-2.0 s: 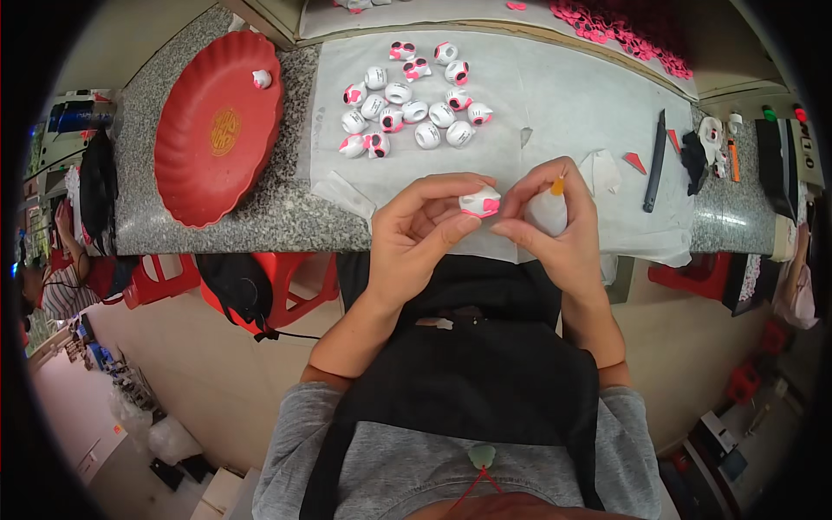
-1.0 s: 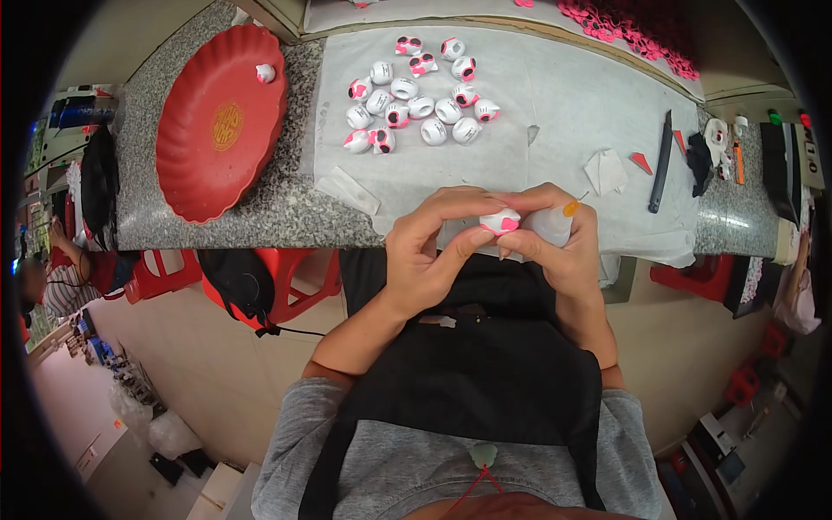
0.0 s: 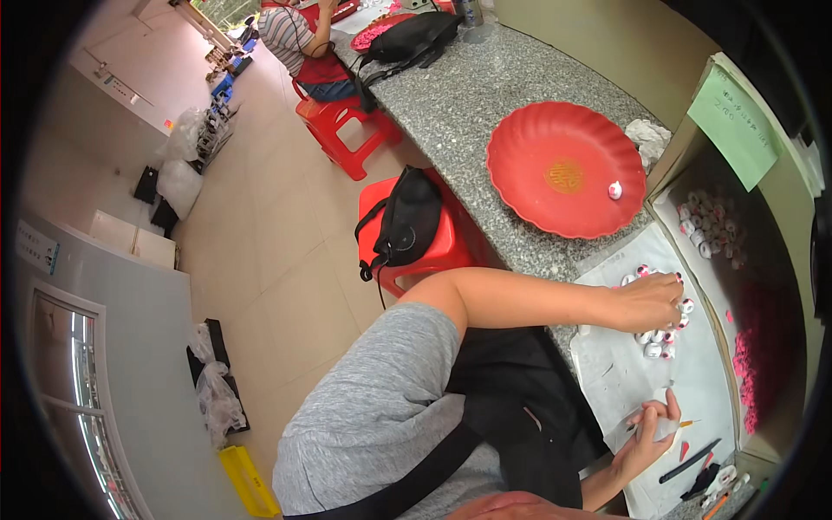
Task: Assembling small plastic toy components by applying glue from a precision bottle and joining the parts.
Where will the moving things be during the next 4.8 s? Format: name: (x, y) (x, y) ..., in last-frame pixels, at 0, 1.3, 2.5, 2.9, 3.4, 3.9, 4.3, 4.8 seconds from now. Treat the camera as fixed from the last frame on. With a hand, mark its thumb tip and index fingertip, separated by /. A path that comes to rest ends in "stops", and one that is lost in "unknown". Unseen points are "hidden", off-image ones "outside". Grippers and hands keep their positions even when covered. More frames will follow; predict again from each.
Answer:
glue bottle with orange needle tip: (660, 428) (667, 443) (638, 454) (639, 457) (636, 457) (632, 457) (648, 454) (735, 321)
white toy cat head with pink bow: hidden (728, 305) hidden (634, 385) (634, 390) (634, 383) (635, 378) (634, 345)
pink toy sunglasses: hidden (728, 318) (728, 318) (728, 318) (728, 318) (728, 318) (728, 318) (703, 341)
left hand: (662, 332)/(664, 326) (724, 310)/(732, 300) unknown
right hand: (652, 409)/(671, 392) (660, 451)/(678, 435) (616, 446)/(650, 459) (618, 451)/(649, 461) unknown

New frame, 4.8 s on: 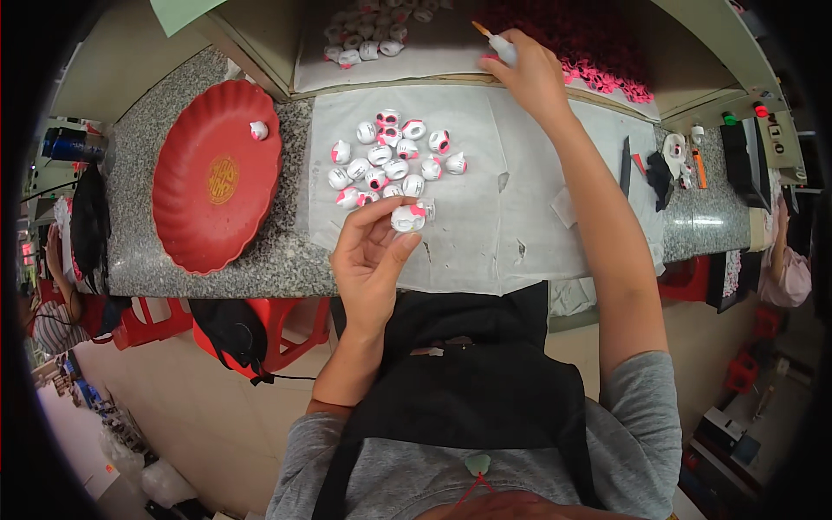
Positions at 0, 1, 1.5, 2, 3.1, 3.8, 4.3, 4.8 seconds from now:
glue bottle with orange needle tip: (503, 49) (533, 235) (515, 246) (522, 266) (525, 259) (531, 260) (528, 261) (527, 267)
white toy cat head with pink bow: (408, 218) (468, 235) (465, 247) (471, 266) (482, 267) (485, 263) stops
pink toy sunglasses: (486, 105) (468, 242) (467, 256) (470, 276) (488, 274) (488, 271) (485, 270) hidden
left hand: (418, 237)/(396, 201) (470, 253)/(462, 217) (457, 267)/(459, 235) (461, 280)/(464, 255) (473, 281)/(476, 254) (469, 277)/(480, 249) stops
right hand: (492, 56)/(504, 43) (487, 244)/(496, 235) (473, 269)/(470, 232) (475, 282)/(479, 255) (488, 280)/(495, 251) (491, 274)/(493, 250) stops

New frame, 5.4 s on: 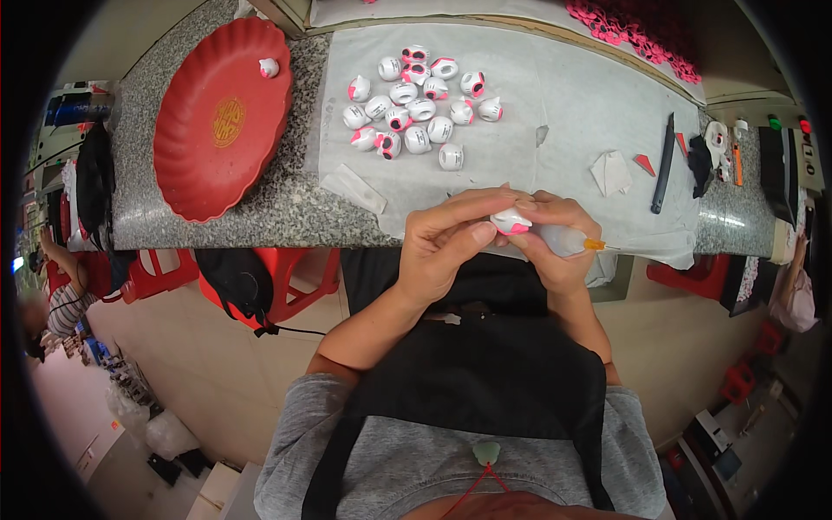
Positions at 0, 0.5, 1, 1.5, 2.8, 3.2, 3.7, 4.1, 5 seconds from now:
glue bottle with orange needle tip: (563, 240) (565, 234) (560, 227) (552, 221) (547, 217) (585, 190) (595, 186) (603, 183) (619, 179)
white toy cat head with pink bow: (511, 221) (513, 215) (510, 227) (496, 209) (497, 218) (443, 175) (447, 174) (449, 178) (422, 119)
pink toy sunglasses: hidden (510, 225) (503, 222) (496, 219) hidden hidden (450, 180) (454, 185) (419, 127)
left hand: (483, 232)/(506, 201) (481, 221)/(507, 187) (501, 245)/(502, 218) (489, 227)/(486, 191) (496, 242)/(495, 212) (459, 192)/(438, 162) (454, 192)/(443, 169) (459, 194)/(443, 167) (422, 137)/(418, 108)
right hand: (508, 241)/(520, 212) (510, 233)/(518, 205) (513, 247)/(517, 205) (505, 229)/(506, 191) (512, 230)/(511, 199) (544, 187)/(545, 156) unknown

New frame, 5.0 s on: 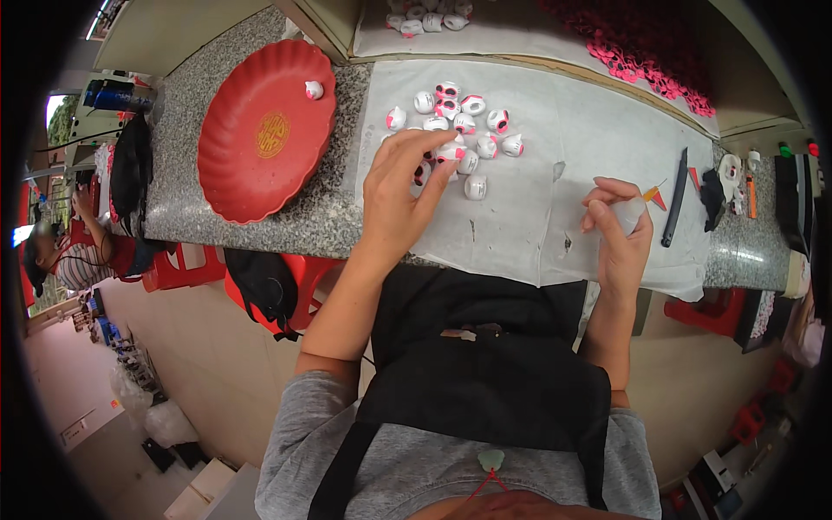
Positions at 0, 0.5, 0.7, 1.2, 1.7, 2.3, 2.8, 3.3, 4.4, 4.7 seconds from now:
glue bottle with orange needle tip: (627, 213) (645, 175) (639, 168) stops
red scalloped tray: (266, 131) (266, 131) (270, 128) (276, 314) (414, 281) (423, 279) (364, 305) (253, 207) (263, 156) (263, 156)
bunch of toy cat heads with sunglasses: (458, 133) (458, 133) (458, 133) (458, 133) (438, 151) (411, 279) (366, 287) (236, 198) (256, 129) (256, 129)
bunch of plain white toy cat heads: (428, 16) (428, 16) (428, 16) (428, 16) (428, 16) (428, 16) (428, 16) (428, 16) (460, 16) (466, 21)
left hand: (450, 168)/(448, 141) (226, 187)/(187, 182) (212, 189)/(209, 182) (208, 336)/(209, 316) (333, 276)/(341, 259) (341, 278)/(347, 255) (290, 326)/(292, 304) (195, 256)/(198, 241) outside outside
right hand: (593, 206)/(598, 183) (635, 181)/(641, 157) (633, 177)/(647, 149) (482, 96)/(471, 77) (436, 140)/(424, 119) (370, 141)/(370, 125) (408, 364)/(394, 354) outside outside outside

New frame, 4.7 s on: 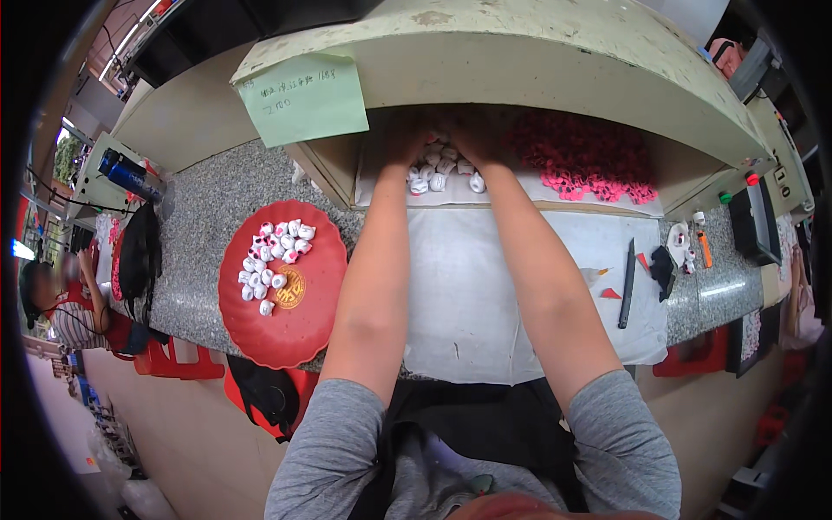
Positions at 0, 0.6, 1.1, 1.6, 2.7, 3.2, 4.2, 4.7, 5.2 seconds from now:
glue bottle with orange needle tip: (589, 278) (589, 278) (589, 278) (589, 278) (589, 278) (589, 278) (595, 330) (565, 372) (563, 379)
bunch of plain white toy cat heads: (442, 164) (460, 209) (463, 242) (488, 227) (486, 240) stops
white toy cat head with pink bow: hidden hidden hidden hidden hidden hidden (484, 320) (494, 332) (496, 333)
left hand: (430, 114)/(428, 106) (452, 157)/(447, 152) (470, 200)/(466, 181) (492, 220)/(472, 183) (570, 164)/(565, 124) (474, 142)/(470, 132) (481, 332)/(475, 311) (493, 346)/(487, 312) (495, 348)/(488, 315)
right hand: (441, 115)/(444, 107) (464, 172)/(473, 161) (476, 227)/(492, 199) (490, 270)/(498, 227) (576, 140)/(578, 115) (607, 279)/(614, 245) (600, 340)/(605, 310) (541, 398)/(587, 362) (532, 405)/(582, 373)

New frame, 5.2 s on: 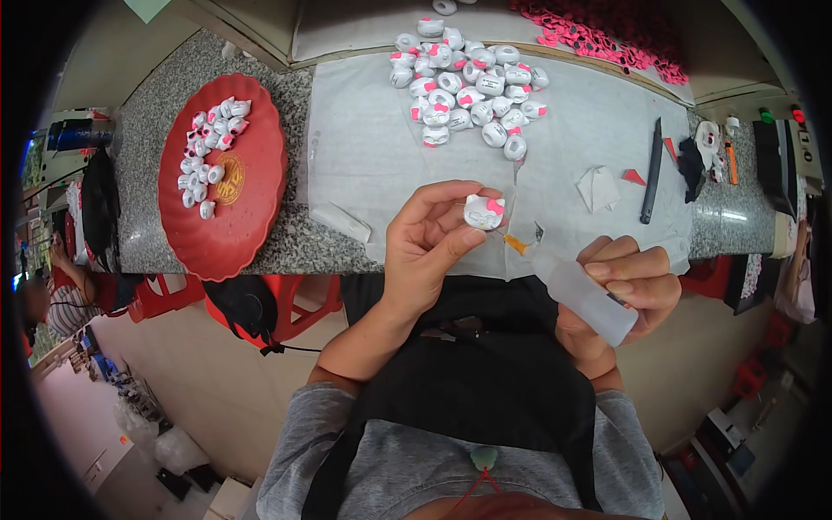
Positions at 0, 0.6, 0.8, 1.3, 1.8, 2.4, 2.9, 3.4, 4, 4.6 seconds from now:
glue bottle with orange needle tip: (585, 296) (625, 219) (629, 230) (668, 252) (668, 228) (667, 237) (668, 253) (653, 262) (629, 245) (604, 234)
white toy cat head with pink bow: (484, 212) (478, 197) (453, 173) (473, 146) (473, 146) (473, 146) (473, 146) (473, 146) (462, 145) (446, 200)
small black cloth: (690, 166) (690, 166) (690, 166) (690, 166) (702, 196) (703, 217) (713, 229) (697, 167) stops
left hand: (482, 234)/(472, 185) (467, 214)/(465, 190) (446, 191)/(445, 169) (668, 157)/(666, 141) (693, 189)/(687, 185) (693, 201)/(692, 200) (717, 204)/(715, 202) (669, 153)/(675, 140) (446, 167)/(442, 140) (453, 219)/(447, 186)
right hand: (534, 328)/(612, 291) (619, 235)/(639, 216) (625, 238)/(631, 212) (679, 245)/(685, 219) (678, 221)/(682, 203) (684, 227)/(679, 210) (687, 235)/(679, 225) (670, 247)/(663, 238) (622, 249)/(641, 231) (604, 258)/(614, 203)

